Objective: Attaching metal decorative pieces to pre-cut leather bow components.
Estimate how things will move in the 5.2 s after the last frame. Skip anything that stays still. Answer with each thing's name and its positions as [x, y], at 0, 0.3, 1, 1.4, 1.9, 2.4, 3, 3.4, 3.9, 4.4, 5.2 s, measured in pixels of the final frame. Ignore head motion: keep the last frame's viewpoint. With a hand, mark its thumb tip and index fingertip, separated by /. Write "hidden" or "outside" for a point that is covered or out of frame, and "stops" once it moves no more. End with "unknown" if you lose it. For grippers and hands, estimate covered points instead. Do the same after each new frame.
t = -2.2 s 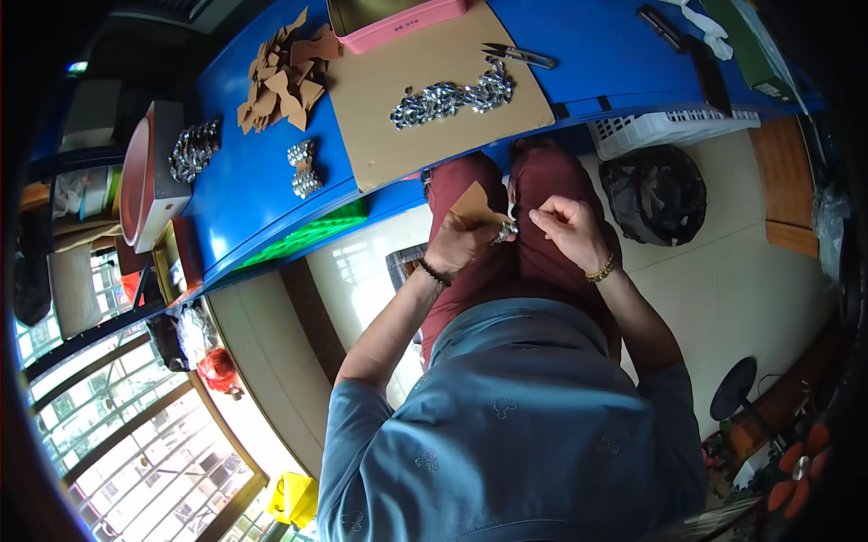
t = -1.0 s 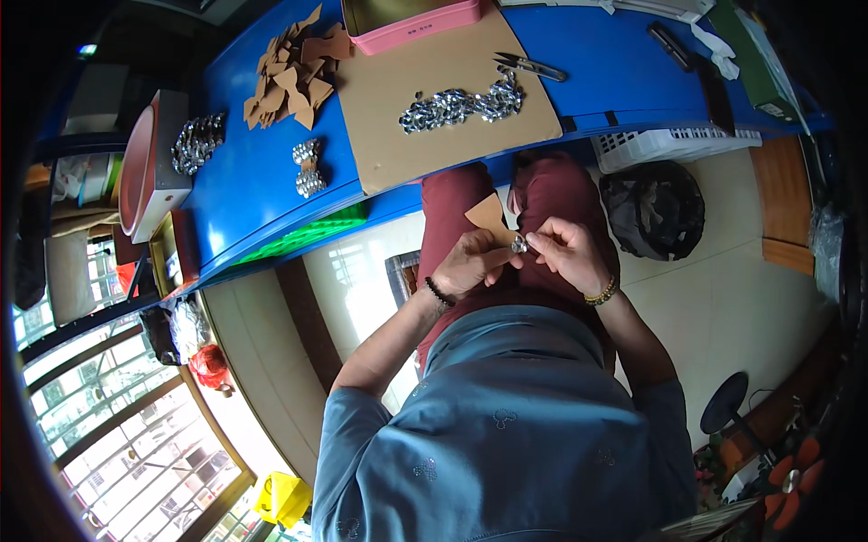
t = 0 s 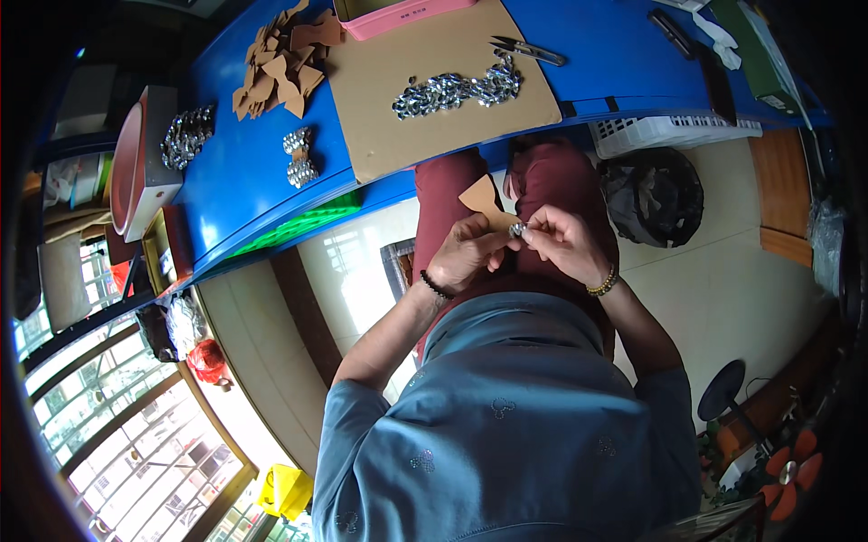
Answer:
tan leather bow piece with silver gems: [495, 214] [497, 214] [501, 210] [506, 216] [497, 219] [518, 235] [523, 288] [519, 292] [518, 294] [518, 240] [525, 241]
left hand: [509, 238]/[508, 238] [513, 242]/[515, 235] [520, 240]/[518, 233] [526, 241]/[522, 240] [519, 243]/[520, 239] [518, 246]/[519, 230] [505, 272]/[522, 256] [501, 273]/[521, 257] [502, 277]/[522, 261] [524, 273]/[525, 261] [527, 272]/[532, 269]
right hand: [529, 231]/[531, 238] [534, 225]/[536, 233] [536, 223]/[541, 230] [545, 219]/[552, 227] [540, 234]/[541, 240] [563, 216]/[563, 218] [553, 252]/[549, 247] [555, 259]/[549, 252] [553, 263]/[549, 259] [551, 263]/[551, 261] [551, 275]/[554, 272]

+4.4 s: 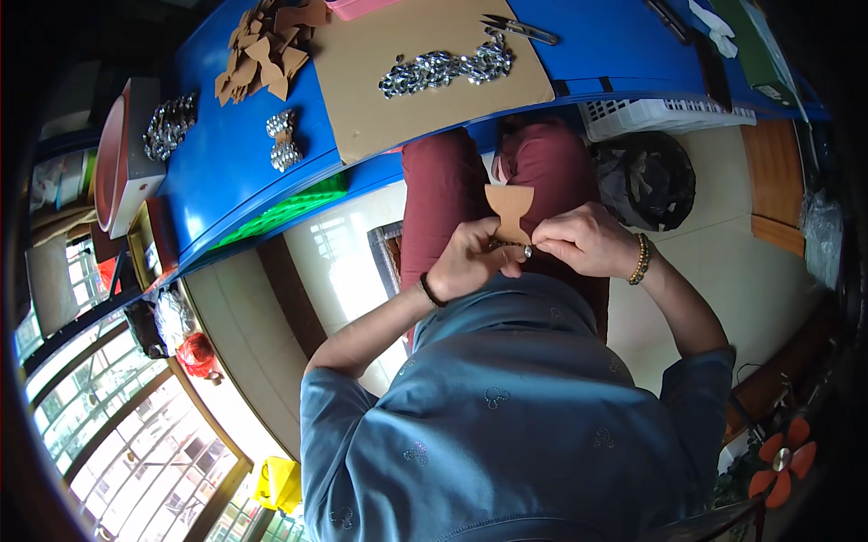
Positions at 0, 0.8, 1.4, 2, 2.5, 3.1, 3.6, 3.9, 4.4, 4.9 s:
tan leather bow piece with silver gems: [510, 221] [518, 221] [515, 212] [507, 198] [390, 174] [443, 173] [454, 177] [468, 190] [499, 201] [429, 180]
needle and thin thread: hidden hidden hidden hidden hidden [499, 242] [501, 183] [500, 185] [525, 158] hidden
left hand: [516, 254]/[518, 242] [520, 253]/[526, 250] [525, 244]/[530, 243] [522, 229]/[524, 228] [403, 182]/[397, 164] [474, 192]/[466, 198] [479, 195]/[466, 201] [487, 204]/[478, 198] [499, 223]/[499, 213] [442, 206]/[444, 206]
right hand: [545, 244]/[545, 242] [545, 256]/[548, 253] [545, 250]/[545, 240] [537, 220]/[531, 213] [686, 220]/[682, 217] [542, 193]/[540, 193] [505, 201]/[505, 197] [499, 195]/[502, 194] [504, 185]/[503, 188] [691, 257]/[692, 254]

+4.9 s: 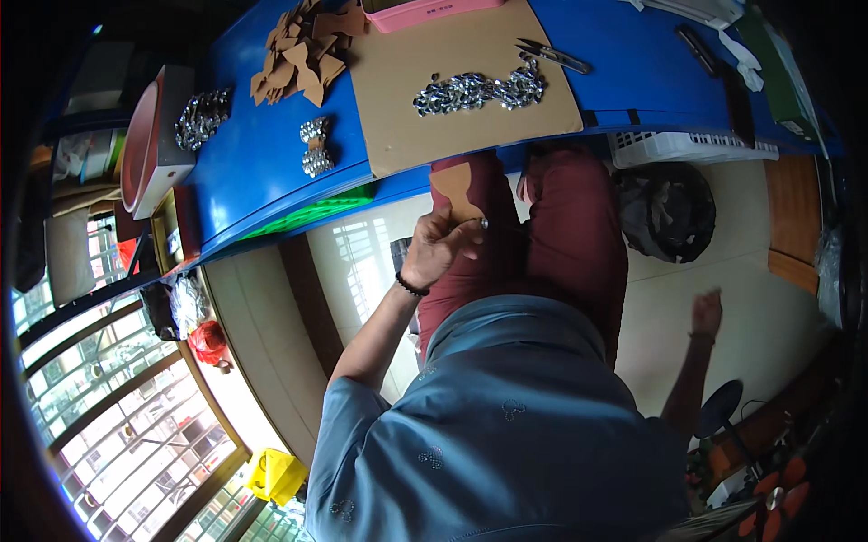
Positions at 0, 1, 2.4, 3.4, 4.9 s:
tan leather bow piece with silver gems: [460, 198] [527, 218] [539, 253] [537, 297] [540, 255]
left hand: [470, 224]/[472, 224] [530, 252]/[538, 244] [525, 258]/[526, 248] [519, 282]/[528, 268] [532, 286]/[537, 274]
right hand: [712, 294]/[714, 292] [548, 246]/[551, 248] [581, 238]/[584, 237] [561, 275]/[557, 271] [570, 275]/[567, 275]

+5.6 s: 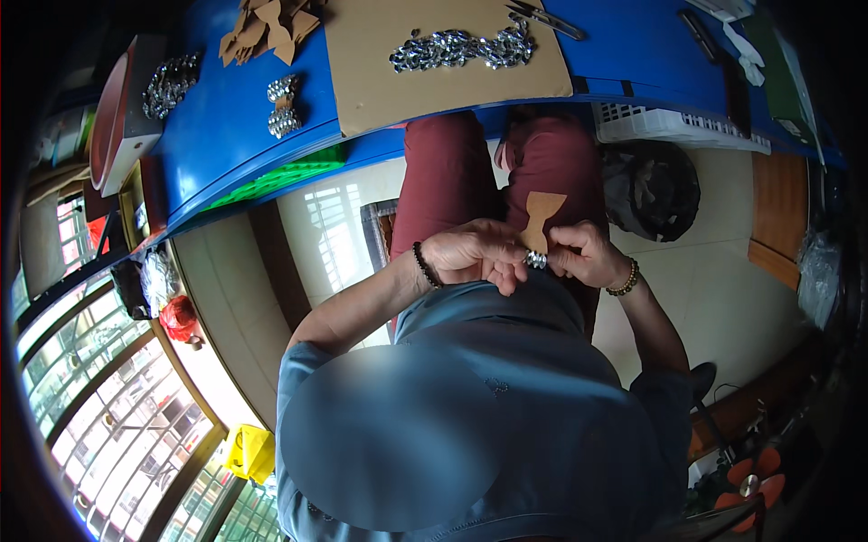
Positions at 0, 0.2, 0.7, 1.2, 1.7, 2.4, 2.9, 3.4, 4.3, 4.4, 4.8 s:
tan leather bow piece with silver gems: [537, 225] [536, 217] [538, 218] [532, 208] [510, 181] [427, 142] [472, 156] [483, 165] [529, 196] [515, 190] [416, 137]
needle and thin thread: hidden hidden hidden hidden hidden hidden hidden hidden [529, 249] [565, 235] [480, 201]
left hand: [519, 252]/[524, 254] [521, 245]/[526, 249] [522, 245]/[525, 248] [529, 239]/[533, 237] [514, 216]/[516, 211] [441, 168]/[442, 159] [487, 187]/[482, 175] [489, 192]/[481, 184] [508, 221]/[513, 206] [502, 217]/[507, 207] [413, 171]/[418, 165]
right hand: [545, 255]/[553, 261] [543, 253]/[551, 261] [547, 253]/[559, 261] [544, 243]/[542, 239] [530, 258]/[530, 251] [634, 233]/[632, 229] [508, 194]/[507, 187] [503, 188]/[509, 186] [559, 156]/[546, 160] [613, 159]/[602, 157] [712, 319]/[708, 318]

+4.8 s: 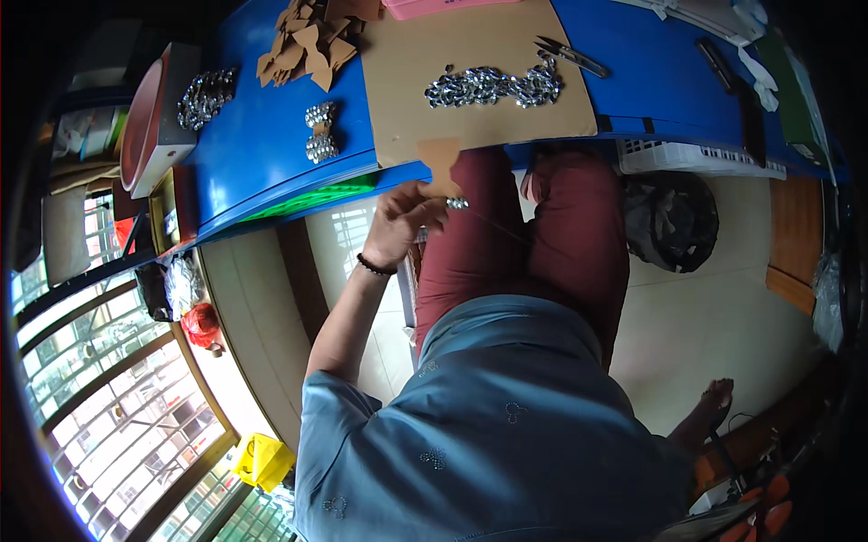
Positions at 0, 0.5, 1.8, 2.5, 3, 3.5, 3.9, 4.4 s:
tan leather bow piece with silver gems: [442, 172] [534, 227] [544, 305] [543, 308] [554, 262] [560, 261] [565, 257] [568, 264]
needle and thin thread: [502, 230] hidden hidden [567, 256] hidden hidden hidden hidden
left hand: [439, 205]/[444, 200] [521, 252]/[527, 246] [521, 278]/[528, 274] [520, 281]/[531, 278] [538, 293]/[543, 294] [543, 291]/[550, 296] [550, 294]/[556, 291] [547, 296]/[556, 298]
right hand: [728, 342]/[724, 341] [556, 261]/[558, 236] [563, 278]/[565, 278] [566, 282]/[567, 285] [574, 286]/[582, 292] [569, 287]/[577, 293] [570, 283]/[576, 290] [574, 295]/[576, 297]

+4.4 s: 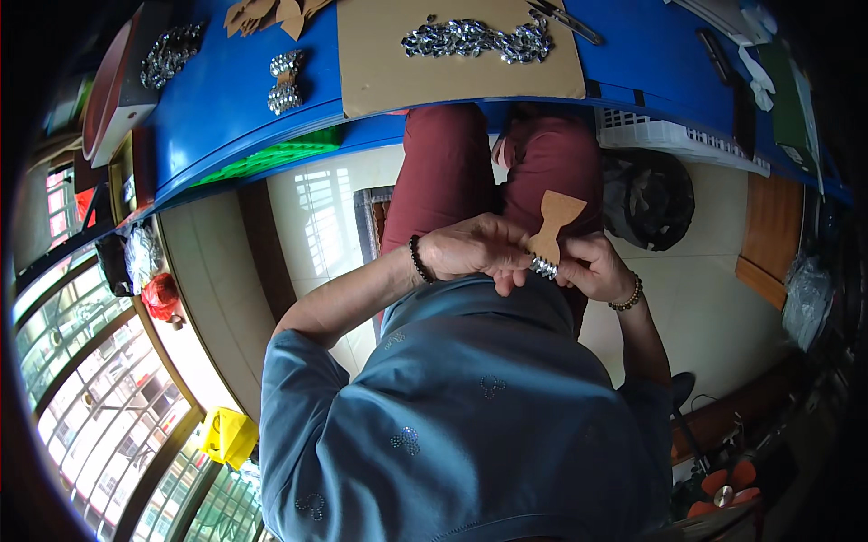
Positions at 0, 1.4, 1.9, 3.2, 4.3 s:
tan leather bow piece with silver gems: [551, 230] [455, 144] [458, 140] [529, 194] [493, 186]
needle and thin thread: hidden hidden [486, 236] [503, 249] hidden
left hand: [527, 261]/[536, 265] [442, 166]/[442, 156] [464, 172]/[463, 163] [501, 201]/[501, 189] [466, 205]/[467, 203]
right hand: [555, 264]/[556, 266] [652, 238]/[649, 238] [614, 223]/[611, 217] [528, 185]/[527, 185] [672, 262]/[667, 258]

